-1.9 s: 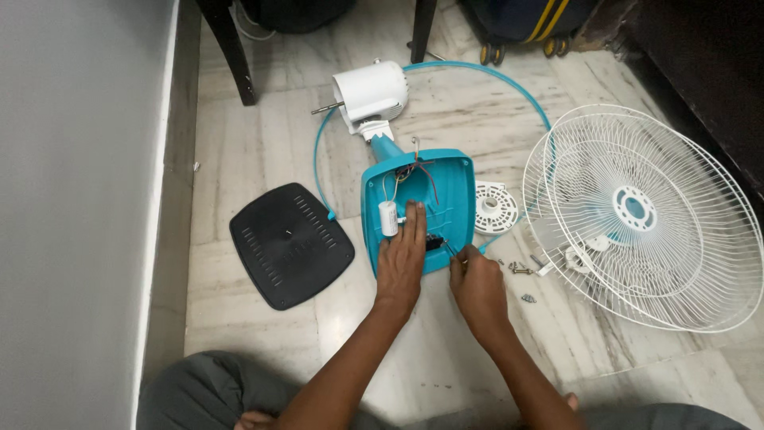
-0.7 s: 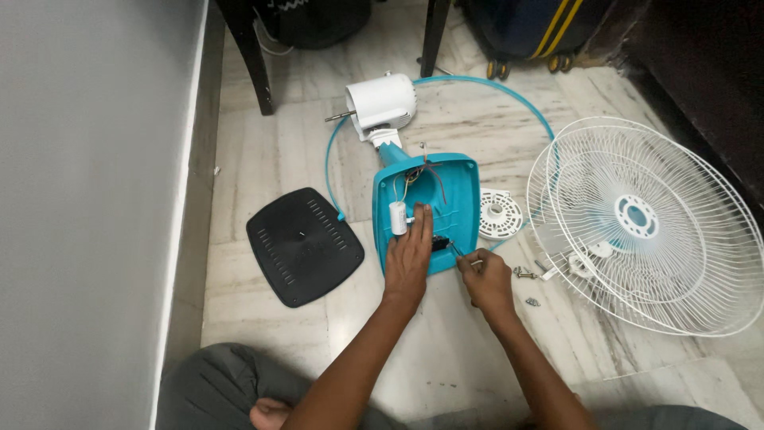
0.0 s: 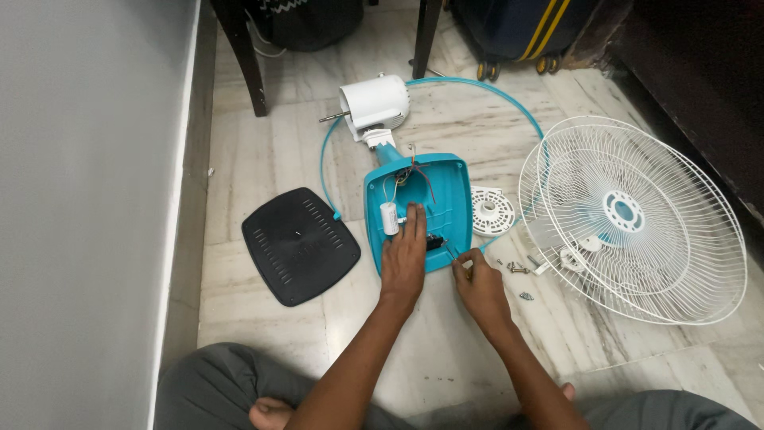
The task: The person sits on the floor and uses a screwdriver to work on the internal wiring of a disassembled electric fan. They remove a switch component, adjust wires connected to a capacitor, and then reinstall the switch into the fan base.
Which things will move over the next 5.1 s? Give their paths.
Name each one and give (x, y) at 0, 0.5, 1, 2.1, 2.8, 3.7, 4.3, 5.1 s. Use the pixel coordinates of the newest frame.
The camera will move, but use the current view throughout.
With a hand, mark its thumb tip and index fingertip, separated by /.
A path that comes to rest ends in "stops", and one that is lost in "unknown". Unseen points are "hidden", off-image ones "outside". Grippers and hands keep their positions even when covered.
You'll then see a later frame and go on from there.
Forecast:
yellow-handled screwdriver: (462, 264) (463, 265) (458, 261) (458, 265) (433, 269) (436, 265) (436, 265) (393, 282)
left hand: (408, 252)/(415, 206) (408, 252)/(414, 207) (406, 247)/(419, 206) (405, 250)/(415, 205) (377, 251)/(367, 247) (378, 252)/(369, 231) (379, 252)/(369, 234) (345, 234)/(342, 226)
right hand: (454, 264)/(461, 264) (455, 262)/(462, 262) (456, 259)/(461, 264) (450, 266)/(460, 265) (412, 261)/(411, 260) (417, 253)/(419, 256) (416, 252)/(417, 256) (366, 274)/(377, 286)

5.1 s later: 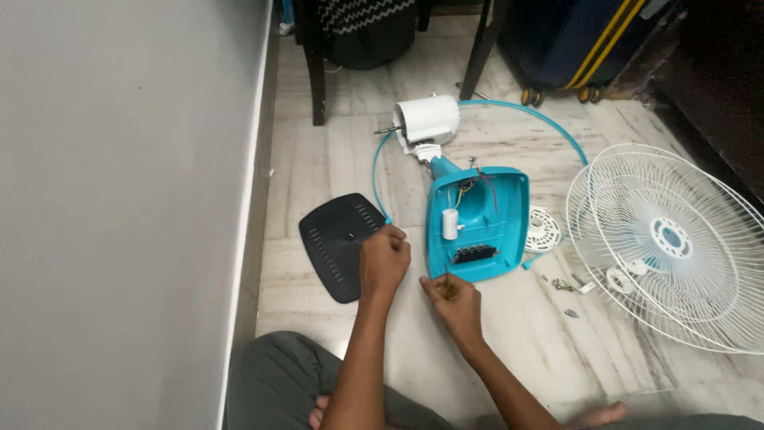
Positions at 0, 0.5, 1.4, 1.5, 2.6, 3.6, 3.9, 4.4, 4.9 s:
yellow-handled screwdriver: (448, 289) (368, 237) (366, 248) (395, 270) (489, 281) (486, 281) (482, 282) (478, 283) (485, 289)
left hand: (405, 240)/(402, 233) (317, 235)/(327, 240) (324, 222)/(329, 220) (354, 217)/(357, 215) (453, 261)/(445, 264) stops
right hand: (423, 280)/(431, 292) (362, 236)/(363, 232) (355, 253)/(353, 246) (379, 269)/(380, 260) (466, 276)/(468, 270) (461, 268)/(466, 269) (461, 267)/(465, 266) (458, 271)/(470, 269) (479, 287)/(480, 282)

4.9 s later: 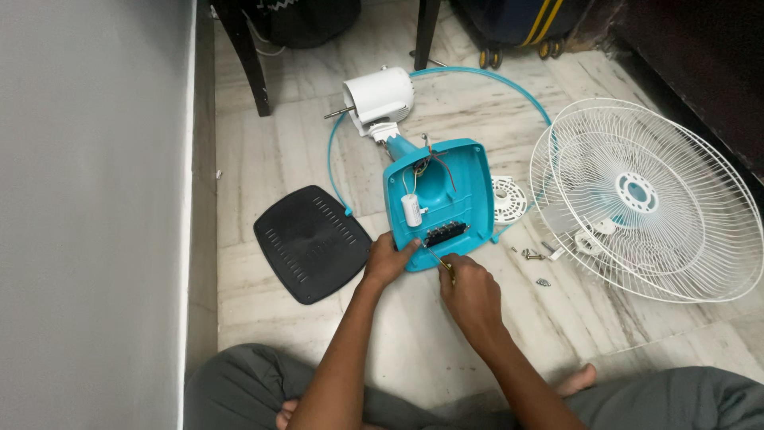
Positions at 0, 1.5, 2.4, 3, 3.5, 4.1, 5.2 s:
right hand: (442, 268)/(444, 262) (441, 260)/(428, 268) (433, 266)/(433, 273) (435, 265)/(426, 269) (438, 266)/(444, 270) (442, 256)/(436, 263) (442, 258)/(431, 259)

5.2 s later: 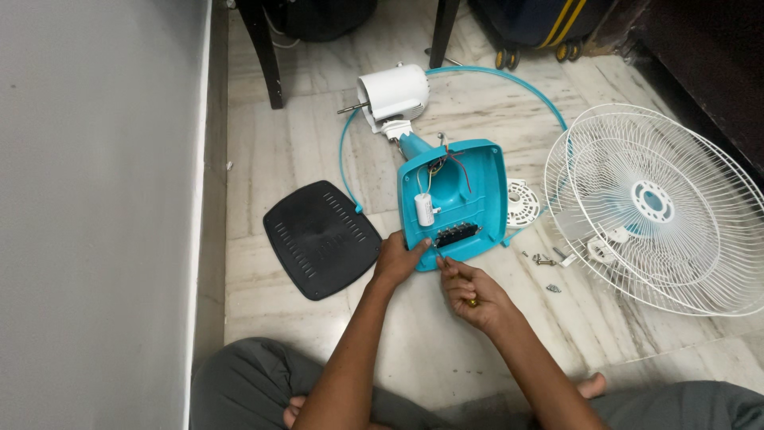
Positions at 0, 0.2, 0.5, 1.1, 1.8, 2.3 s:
right hand: (453, 259)/(441, 260) (449, 260)/(438, 265) (438, 269)/(440, 268) (446, 259)/(443, 266) (441, 264)/(442, 265) (444, 258)/(444, 268)

